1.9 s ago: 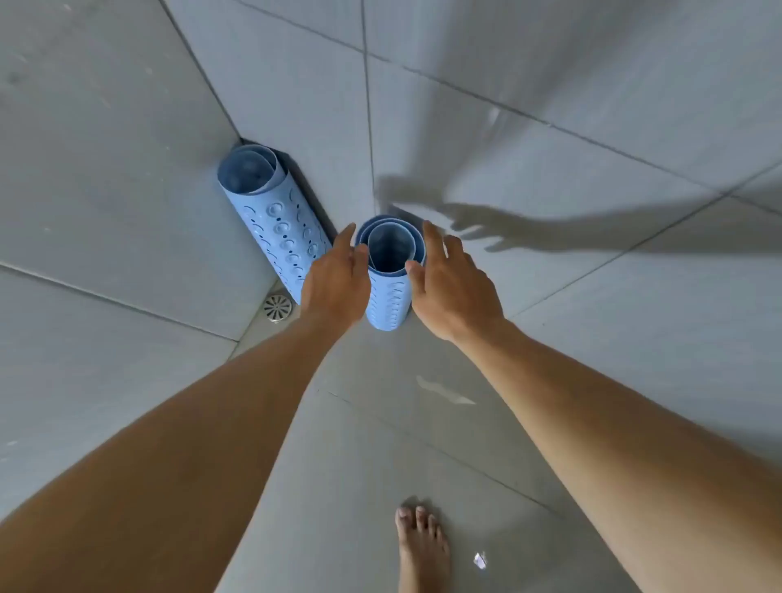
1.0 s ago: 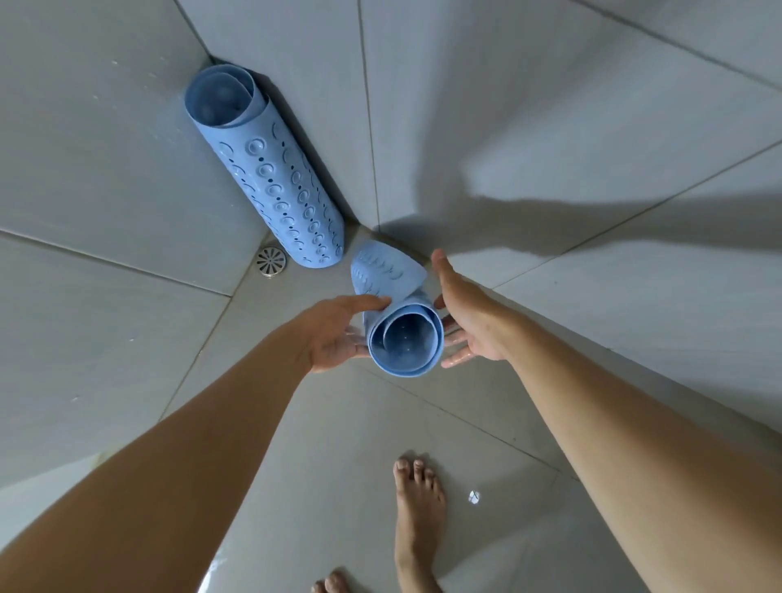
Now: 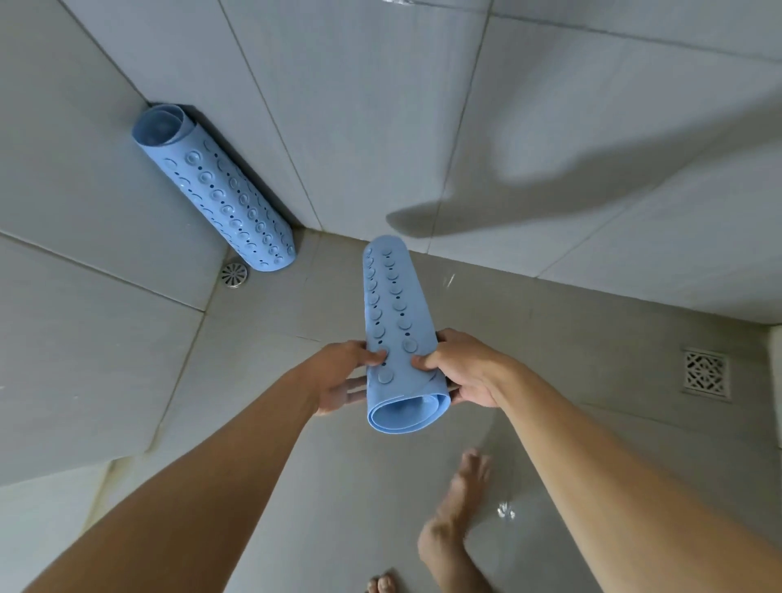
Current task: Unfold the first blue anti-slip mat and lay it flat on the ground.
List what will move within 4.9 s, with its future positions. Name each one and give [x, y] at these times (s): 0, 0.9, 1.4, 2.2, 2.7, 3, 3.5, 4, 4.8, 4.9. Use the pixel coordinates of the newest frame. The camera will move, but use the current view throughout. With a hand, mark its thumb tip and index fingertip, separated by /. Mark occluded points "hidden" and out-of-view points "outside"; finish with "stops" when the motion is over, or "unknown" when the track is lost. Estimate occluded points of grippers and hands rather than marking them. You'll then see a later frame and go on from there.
blue anti-slip mat: [401, 334] [474, 395] [463, 405] [450, 395] [433, 388] [434, 387] [439, 389] [449, 387] [467, 390] [468, 392]
left hand: [389, 359]/[393, 350] [455, 440]/[465, 417] [435, 419]/[449, 418] [436, 415]/[427, 386] [417, 407]/[407, 380] [410, 405]/[398, 377] [410, 404]/[398, 377] [430, 405]/[426, 378] [493, 426]/[489, 398] [500, 427]/[498, 398]
right hand: [412, 364]/[408, 351] [480, 453]/[497, 413] [477, 421]/[481, 402] [461, 423]/[478, 393] [445, 416]/[463, 386] [455, 411]/[476, 385] [472, 415]/[508, 394] [480, 419]/[518, 392] [535, 441]/[562, 414] [546, 442]/[559, 415]

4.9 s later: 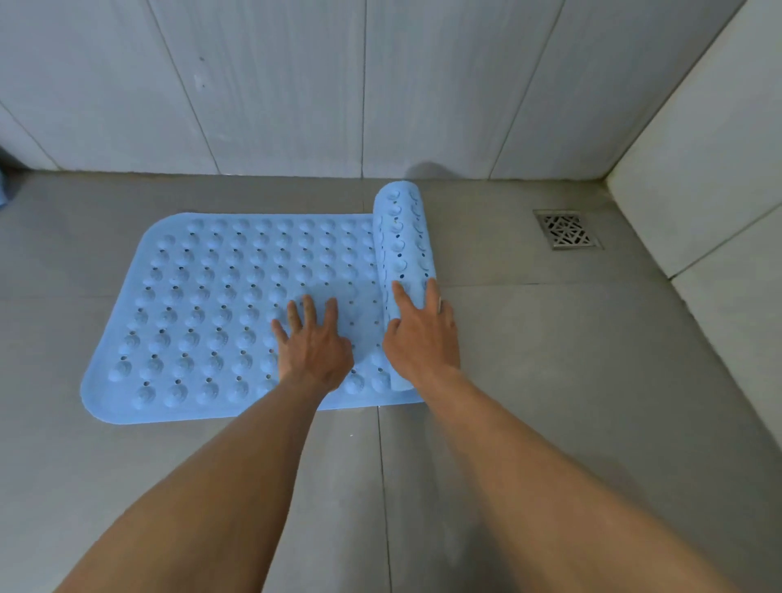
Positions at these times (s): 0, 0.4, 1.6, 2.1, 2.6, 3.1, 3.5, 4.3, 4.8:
blue anti-slip mat: [287, 306] [294, 306] [327, 311] [338, 300] stops
left hand: [341, 335]/[328, 297] [382, 327]/[373, 293] [429, 329]/[404, 290] [344, 283]/[325, 254] [221, 245]/[209, 218] stops
right hand: [396, 318]/[401, 276] [432, 339]/[460, 291] [480, 344]/[509, 316] [412, 295]/[436, 268] [270, 245]/[287, 220] [247, 240]/[259, 215] [249, 242]/[263, 218] [249, 242]/[243, 215] [274, 232]/[271, 204]

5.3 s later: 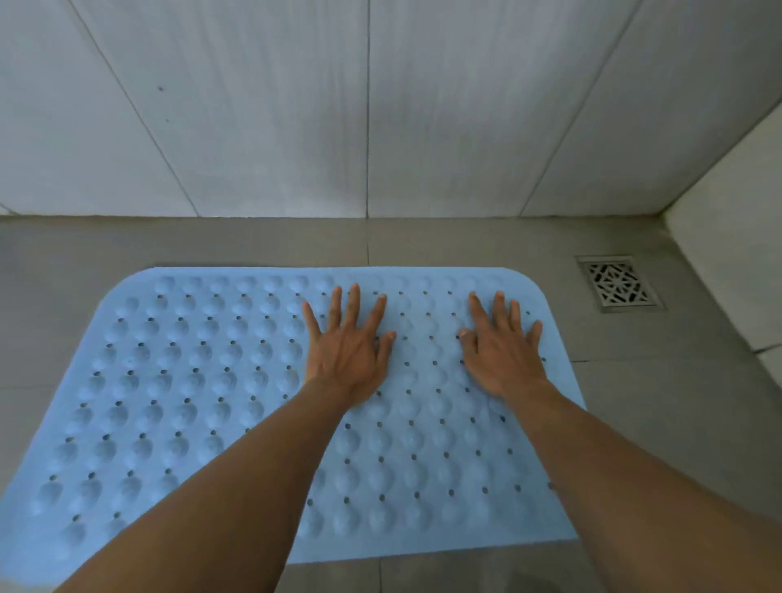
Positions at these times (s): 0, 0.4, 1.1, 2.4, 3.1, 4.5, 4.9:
left hand: [390, 329]/[381, 291] [441, 331]/[428, 291] [442, 328]/[428, 292] [316, 375]/[311, 332] [135, 442]/[131, 391] [141, 428]/[136, 380] [287, 431]/[276, 379]
right hand: [464, 328]/[476, 294] [466, 333]/[482, 292] [460, 334]/[478, 295] [372, 365]/[392, 314] [182, 471]/[212, 404] [185, 455]/[214, 395] [354, 429]/[364, 377]

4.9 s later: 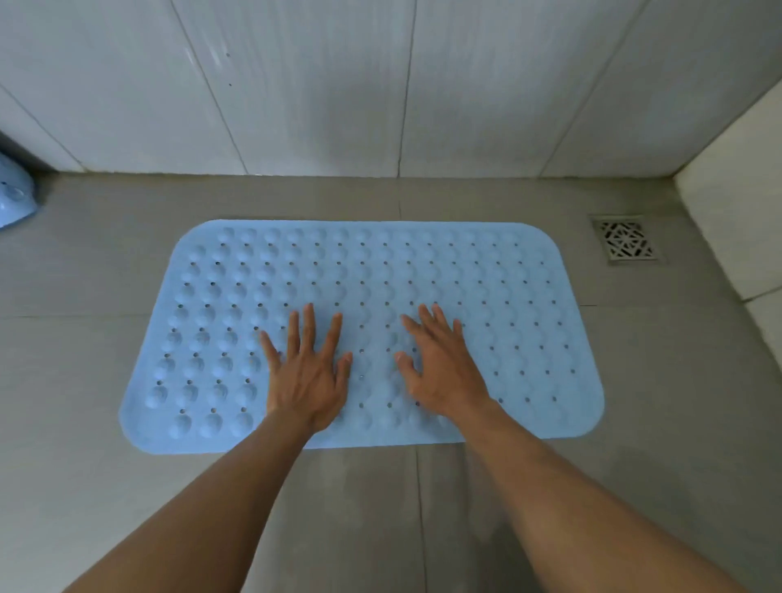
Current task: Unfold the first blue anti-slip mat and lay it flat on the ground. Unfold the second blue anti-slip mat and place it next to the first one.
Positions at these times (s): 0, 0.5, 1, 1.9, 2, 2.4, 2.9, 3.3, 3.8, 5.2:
blue anti-slip mat: [15, 192] [15, 192] [15, 192] [15, 192] [15, 192] [15, 192] [15, 192] [15, 192] [15, 192] outside
left hand: [347, 349]/[333, 311] [494, 360]/[482, 318] [495, 359]/[476, 317] [493, 351]/[465, 303] [482, 346]/[456, 301] [337, 318]/[312, 267] outside outside outside outside
right hand: [399, 350]/[405, 312] [508, 361]/[527, 319] [514, 357]/[522, 324] [510, 358]/[524, 317] [508, 356]/[523, 314] [411, 314]/[427, 258] [110, 211]/[85, 127] outside outside outside

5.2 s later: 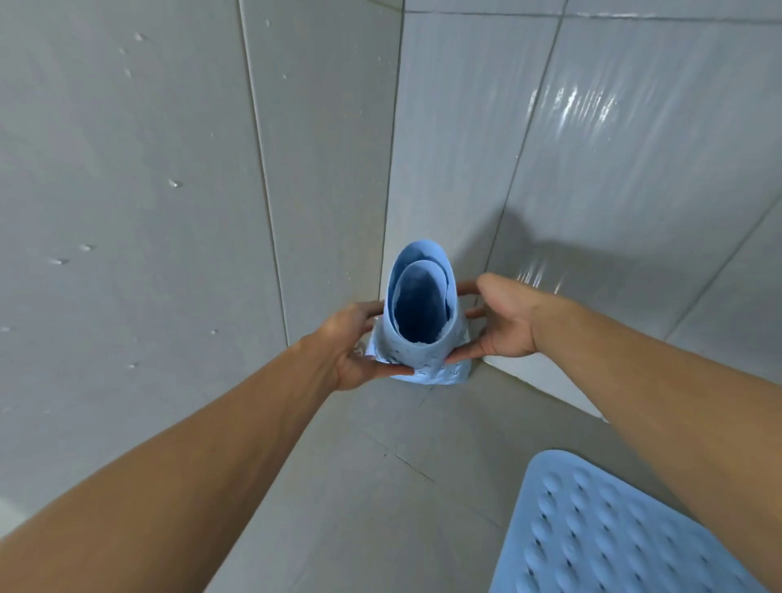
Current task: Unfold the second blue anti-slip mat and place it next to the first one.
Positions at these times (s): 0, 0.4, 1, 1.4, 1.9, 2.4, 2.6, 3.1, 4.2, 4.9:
blue anti-slip mat: [419, 320] [433, 403] [514, 458] [610, 510] outside outside outside outside outside outside
left hand: [404, 316]/[404, 321] [418, 407]/[405, 391] [524, 445]/[510, 451] outside/[687, 554] unknown
right hand: [450, 309]/[435, 305] [437, 373]/[429, 394] [580, 498]/[558, 473] outside unknown

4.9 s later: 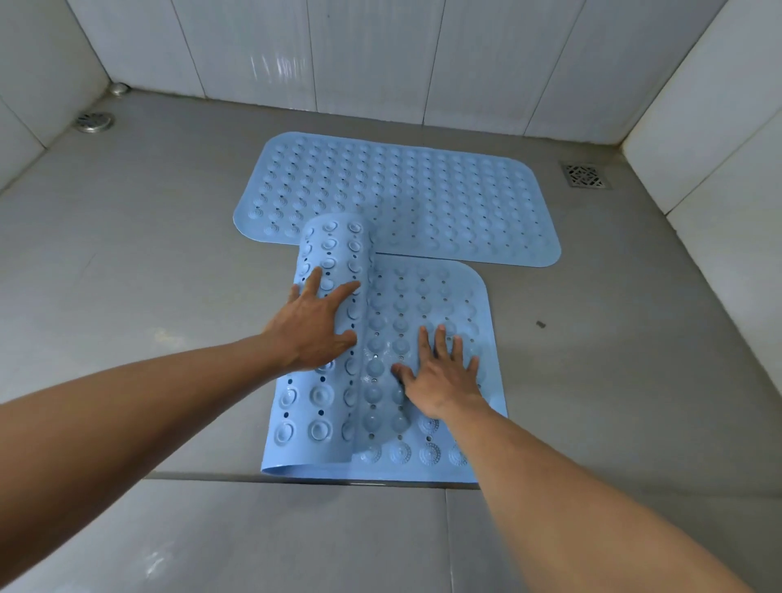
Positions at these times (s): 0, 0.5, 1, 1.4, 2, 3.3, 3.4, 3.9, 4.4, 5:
blue anti-slip mat: [379, 355] [373, 356] [393, 357] [410, 356] [406, 358] [398, 358] [400, 360] [375, 363] [367, 354] [391, 354]
left hand: [354, 332]/[356, 280] [352, 335]/[341, 298] [350, 339]/[343, 293] [354, 342]/[359, 305] [351, 354]/[337, 303] [245, 369]/[251, 331] [247, 359]/[242, 324] [247, 363]/[230, 320] [250, 367]/[242, 324] [276, 363]/[256, 316]
right hand: [398, 361]/[426, 325] [410, 358]/[421, 322] [394, 359]/[416, 324] [396, 353]/[406, 322] [390, 360]/[406, 326] [370, 362]/[388, 323] [347, 357]/[362, 320] [342, 361]/[372, 326] [398, 365]/[448, 329] [421, 364]/[467, 328]

